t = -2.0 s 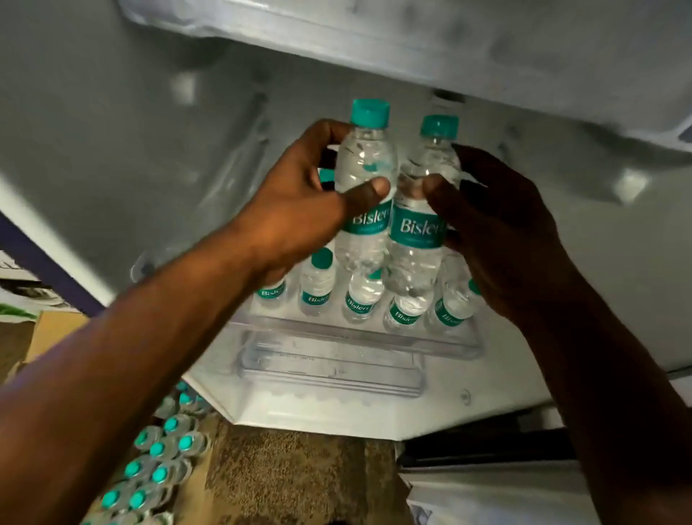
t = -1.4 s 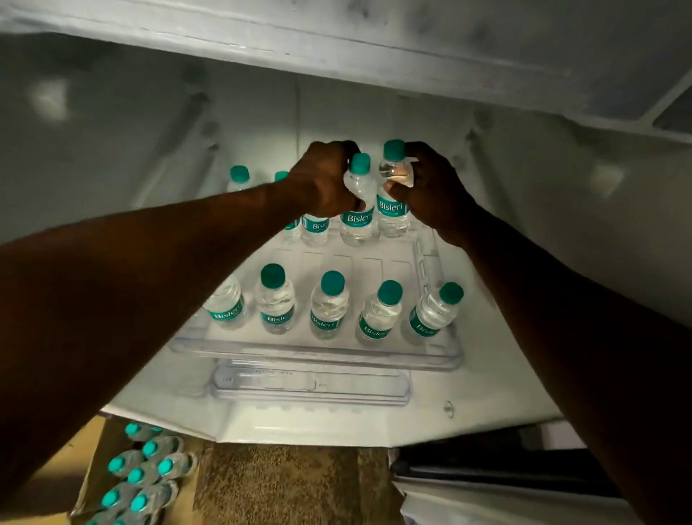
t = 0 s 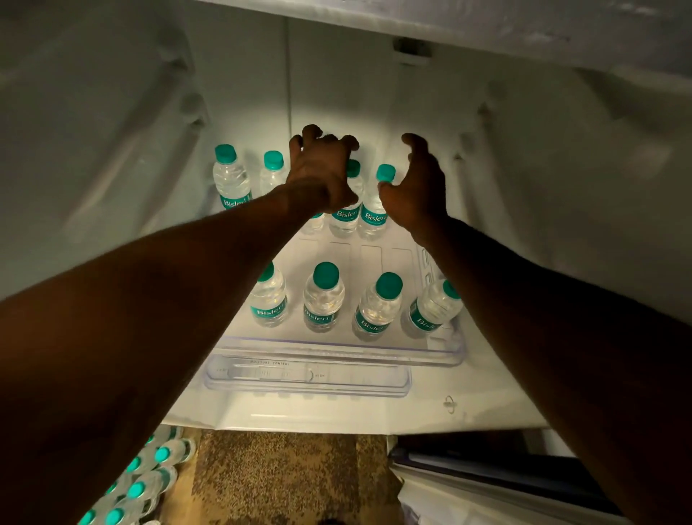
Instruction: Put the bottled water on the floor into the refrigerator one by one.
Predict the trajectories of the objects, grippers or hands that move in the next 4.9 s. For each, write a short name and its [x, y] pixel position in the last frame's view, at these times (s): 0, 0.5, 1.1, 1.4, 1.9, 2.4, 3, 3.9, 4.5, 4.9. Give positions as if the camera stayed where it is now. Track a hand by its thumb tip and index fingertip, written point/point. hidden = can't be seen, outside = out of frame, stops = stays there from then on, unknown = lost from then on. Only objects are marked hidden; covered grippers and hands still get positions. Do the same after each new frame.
left hand: [358, 193]/[350, 145] [219, 341]/[204, 289] outside outside outside outside outside outside outside outside
right hand: [380, 181]/[406, 141] [258, 296]/[283, 240] outside outside outside outside outside outside outside outside

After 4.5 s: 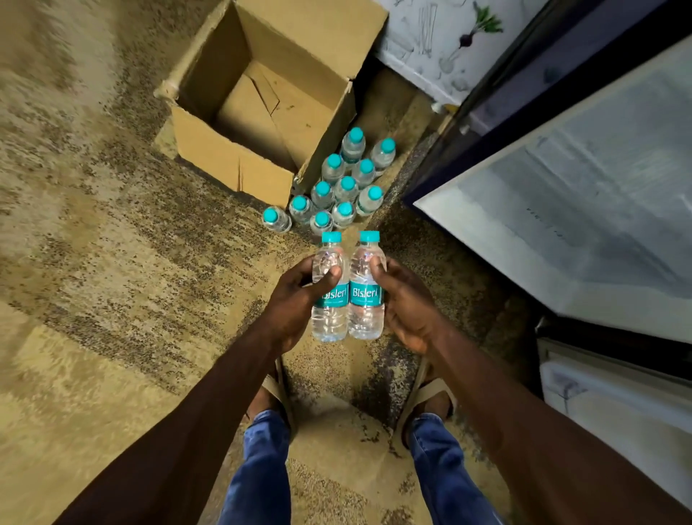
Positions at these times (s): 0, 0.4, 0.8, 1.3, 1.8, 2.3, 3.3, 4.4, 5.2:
small water bottle with teal cap: [331, 289] [377, 276] outside hidden hidden hidden outside outside outside
small water bottle with teal cap: [367, 288] [428, 275] outside hidden hidden outside outside outside outside
left hand: [339, 272]/[341, 264] [379, 259]/[381, 244] outside unknown
right hand: [370, 264]/[359, 262] [441, 238]/[413, 225] outside unknown

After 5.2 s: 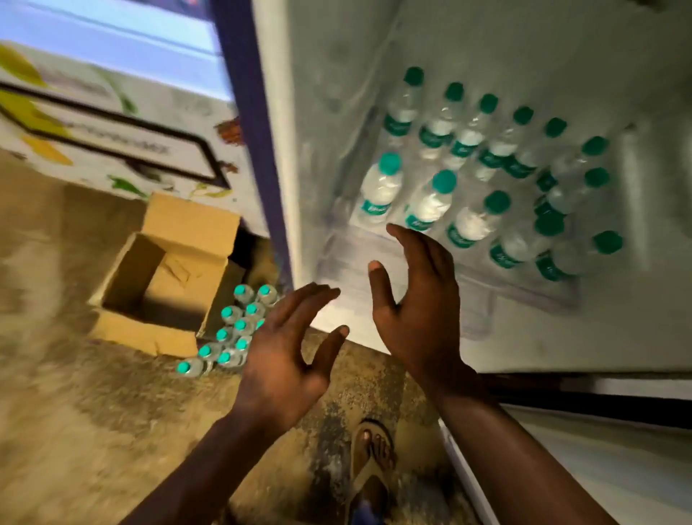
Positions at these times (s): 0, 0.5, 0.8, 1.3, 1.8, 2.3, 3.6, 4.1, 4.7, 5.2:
small water bottle with teal cap: [194, 368] [194, 368] [194, 368] [194, 368] [186, 384] [166, 406] [281, 347] [431, 237] [558, 126] [494, 165]
small water bottle with teal cap: [231, 358] [231, 358] [231, 358] [231, 358] [220, 369] [209, 386] [329, 343] [434, 258] [578, 141] [526, 169]
left hand: [346, 331]/[339, 291] [175, 413]/[167, 386] [154, 416]/[144, 397] [182, 391]/[175, 363] [183, 394]/[175, 374] [147, 404]/[156, 391] [284, 336]/[278, 312] [488, 246]/[479, 179] [621, 128]/[621, 67] [524, 161]/[521, 123]
right hand: [378, 263]/[393, 230] [202, 365]/[208, 333] [194, 384]/[204, 356] [211, 377]/[215, 352] [213, 370]/[213, 358] [188, 365]/[184, 360] [309, 322]/[300, 299] unknown

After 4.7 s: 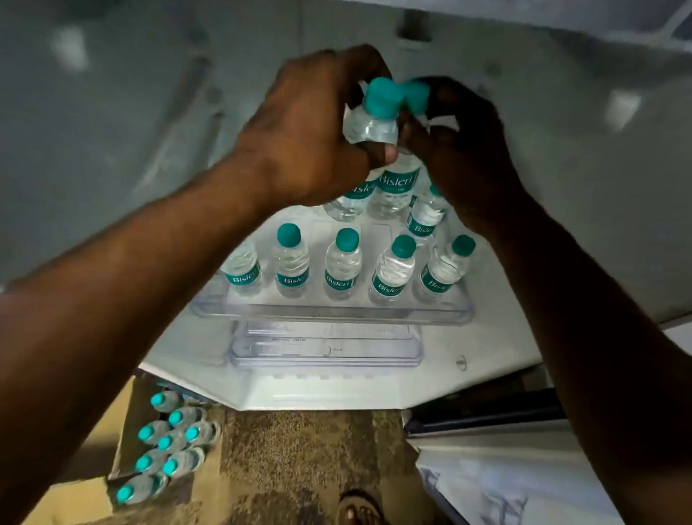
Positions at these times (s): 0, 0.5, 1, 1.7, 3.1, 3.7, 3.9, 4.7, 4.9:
small water bottle with teal cap: [365, 154] [359, 196] [362, 205] hidden hidden hidden hidden hidden hidden
small water bottle with teal cap: [400, 160] [391, 192] [390, 208] [363, 198] stops
small water bottle with teal cap: [138, 489] [138, 489] [138, 489] [138, 489] [138, 489] [138, 489] [141, 483] outside outside
small water bottle with teal cap: [183, 463] [183, 463] [183, 463] [183, 463] [183, 463] [183, 463] [179, 462] [166, 522] outside
left hand: [401, 146]/[383, 92] [374, 188]/[361, 153] [375, 191]/[364, 161] [357, 173]/[344, 145] outside [131, 509]/[118, 477] [133, 507]/[123, 478] outside outside
right hand: [403, 109]/[409, 89] [388, 163]/[399, 148] [395, 183]/[406, 161] [377, 158]/[392, 141] outside/[117, 481] [161, 487]/[164, 455] [169, 479]/[168, 454] [137, 510]/[131, 496] [128, 524]/[119, 524]

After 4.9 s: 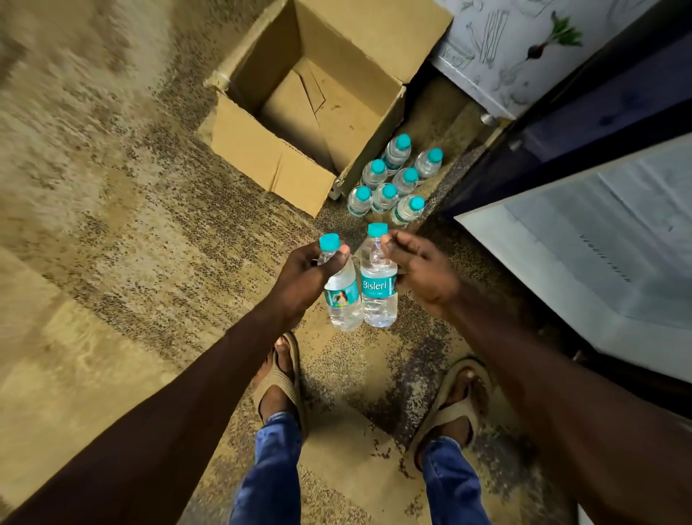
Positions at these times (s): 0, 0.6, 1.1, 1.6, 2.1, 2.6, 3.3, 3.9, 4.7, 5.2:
small water bottle with teal cap: [341, 285] [355, 323] [350, 318] [349, 311] [362, 312] [473, 283] hidden hidden outside outside
small water bottle with teal cap: [378, 278] [391, 310] [389, 313] [386, 312] [401, 312] [540, 305] hidden hidden outside outside
left hand: [346, 251]/[350, 250] [362, 278]/[369, 296] [369, 296]/[356, 285] [357, 283]/[358, 281] [376, 279]/[376, 272] [530, 283]/[491, 223] unknown
right hand: [381, 246]/[371, 239] [389, 265]/[379, 271] [383, 286]/[372, 284] [386, 282]/[371, 282] [407, 283]/[394, 275] [570, 292]/[574, 238] unknown

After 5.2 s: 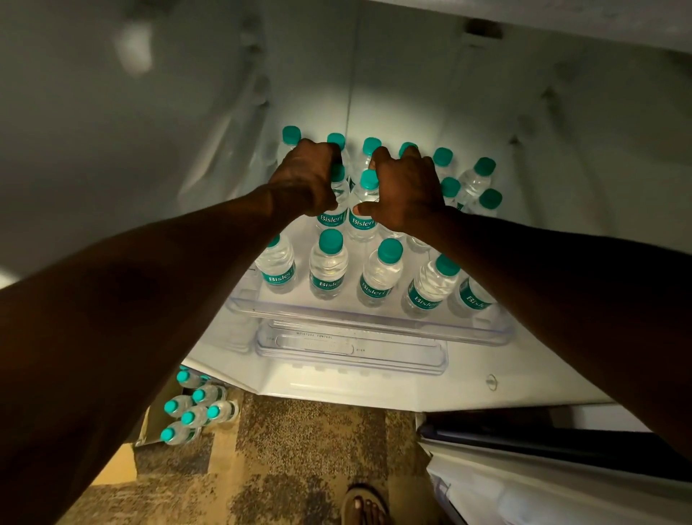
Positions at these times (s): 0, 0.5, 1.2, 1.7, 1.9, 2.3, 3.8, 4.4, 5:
small water bottle with teal cap: [177, 434] [177, 434] [177, 434] [177, 434] [177, 434] [181, 431] [166, 517] outside [142, 521]
small water bottle with teal cap: [222, 411] [222, 411] [222, 411] [222, 411] [222, 411] [221, 410] [205, 485] [210, 498] [202, 494]
left hand: [338, 203]/[334, 157] [322, 181]/[305, 156] [201, 460]/[183, 420] [148, 490]/[132, 478] [157, 475]/[138, 464] [169, 450]/[163, 430] [150, 508]/[148, 502] [149, 510]/[153, 495] outside/[135, 484]
right hand: [348, 204]/[376, 156] [341, 178]/[367, 153] [210, 454]/[224, 384] [156, 490]/[176, 434] [179, 469]/[190, 424] [211, 421]/[217, 397] [169, 495]/[176, 487] [180, 494]/[177, 483] [165, 504]/[167, 463]

